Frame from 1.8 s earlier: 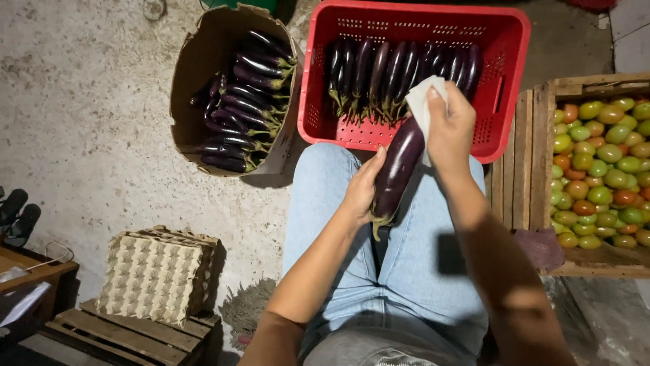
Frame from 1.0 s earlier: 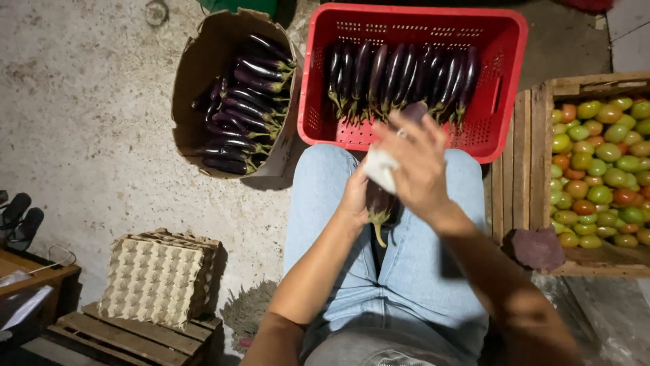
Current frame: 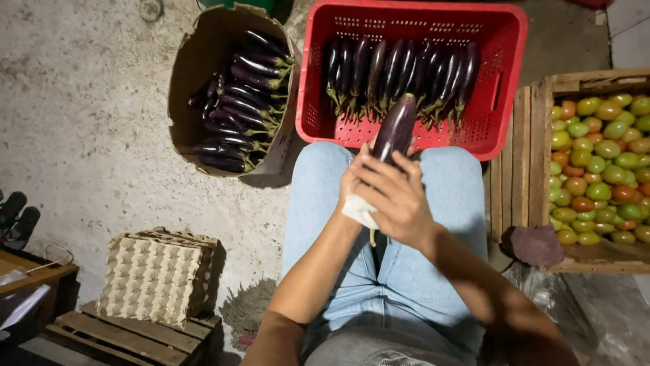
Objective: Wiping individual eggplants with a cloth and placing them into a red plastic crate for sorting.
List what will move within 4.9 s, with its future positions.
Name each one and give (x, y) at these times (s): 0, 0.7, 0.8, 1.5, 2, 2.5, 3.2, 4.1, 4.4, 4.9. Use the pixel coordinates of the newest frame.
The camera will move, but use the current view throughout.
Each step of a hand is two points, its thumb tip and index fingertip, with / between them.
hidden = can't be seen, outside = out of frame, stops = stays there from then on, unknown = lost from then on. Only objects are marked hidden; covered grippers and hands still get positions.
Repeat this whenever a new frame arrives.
plump purple eggplant: (390, 153) (392, 158) (389, 156) (387, 169) (389, 160) (385, 156) (403, 156) (405, 158) (399, 161) (389, 162)
white wiping cloth: (360, 210) (440, 104) (419, 137) (401, 125) (409, 142) (405, 153) (391, 131) (398, 150) (392, 139) (376, 102)
left hand: (373, 146)/(395, 143) (385, 154)/(399, 130) (378, 149)/(391, 128) (386, 167)/(396, 137) (382, 170)/(389, 135) (377, 164)/(385, 133) (390, 143)/(380, 114) (395, 165)/(392, 158) (392, 149)/(388, 146) (378, 107)/(374, 104)
right hand: (364, 208)/(351, 186) (454, 93)/(446, 92) (433, 124)/(430, 125) (414, 107)/(398, 102) (420, 104)/(408, 96) (396, 123)/(402, 104) (412, 136)/(410, 117) (417, 133)/(407, 125) (406, 134)/(398, 122) (380, 151)/(377, 145)

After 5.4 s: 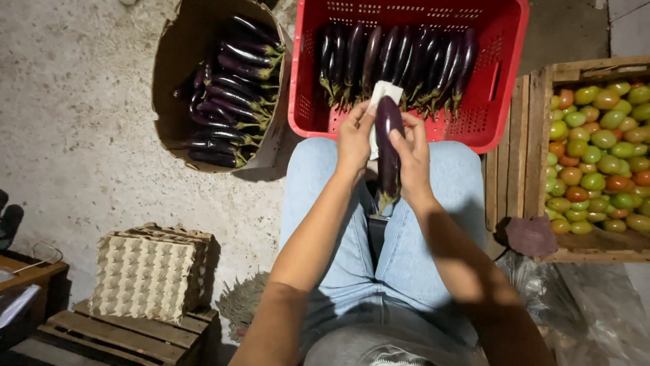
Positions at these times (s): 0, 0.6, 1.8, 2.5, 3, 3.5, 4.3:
plump purple eggplant: (388, 150) (391, 91) (385, 54) (388, 53) (386, 51) (393, 49) (393, 49)
white wiping cloth: (380, 105) (369, 107) (354, 48) (348, 44) (341, 45) (368, 42) (352, 78)
left hand: (374, 108)/(378, 99) (363, 103)/(367, 95) (348, 59)/(352, 42) (340, 58)/(344, 34) (335, 58)/(339, 34) (342, 35)/(334, 19) (331, 72)/(333, 65)
right hand: (395, 129)/(399, 116) (402, 63)/(401, 65) (377, 35)/(379, 20) (380, 50)/(376, 20) (383, 32)/(390, 13) (368, 37)/(369, 29) (347, 74)/(352, 67)

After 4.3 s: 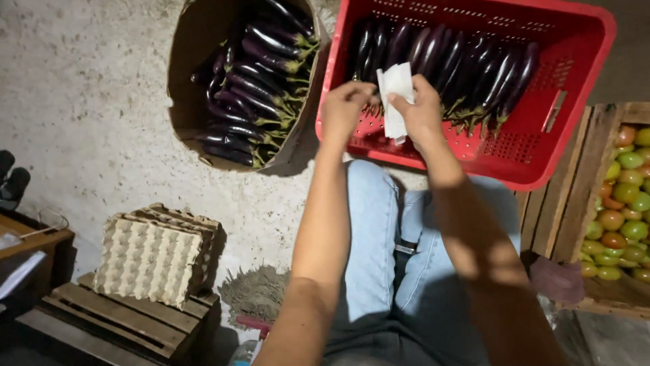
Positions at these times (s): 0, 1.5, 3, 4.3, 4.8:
white wiping cloth: (395, 99) (340, 136) (336, 134) (381, 98) (457, 100)
slender dark eggplant: (227, 154) (222, 140) (228, 134) (299, 81) (421, 105)
left hand: (373, 92)/(377, 84) (232, 141)/(207, 147) (238, 137)/(207, 140) (298, 81)/(278, 69) (406, 89)/(420, 84)
right hand: (390, 94)/(397, 86) (344, 135)/(345, 131) (339, 134)/(336, 129) (384, 95)/(384, 87) (463, 96)/(462, 96)

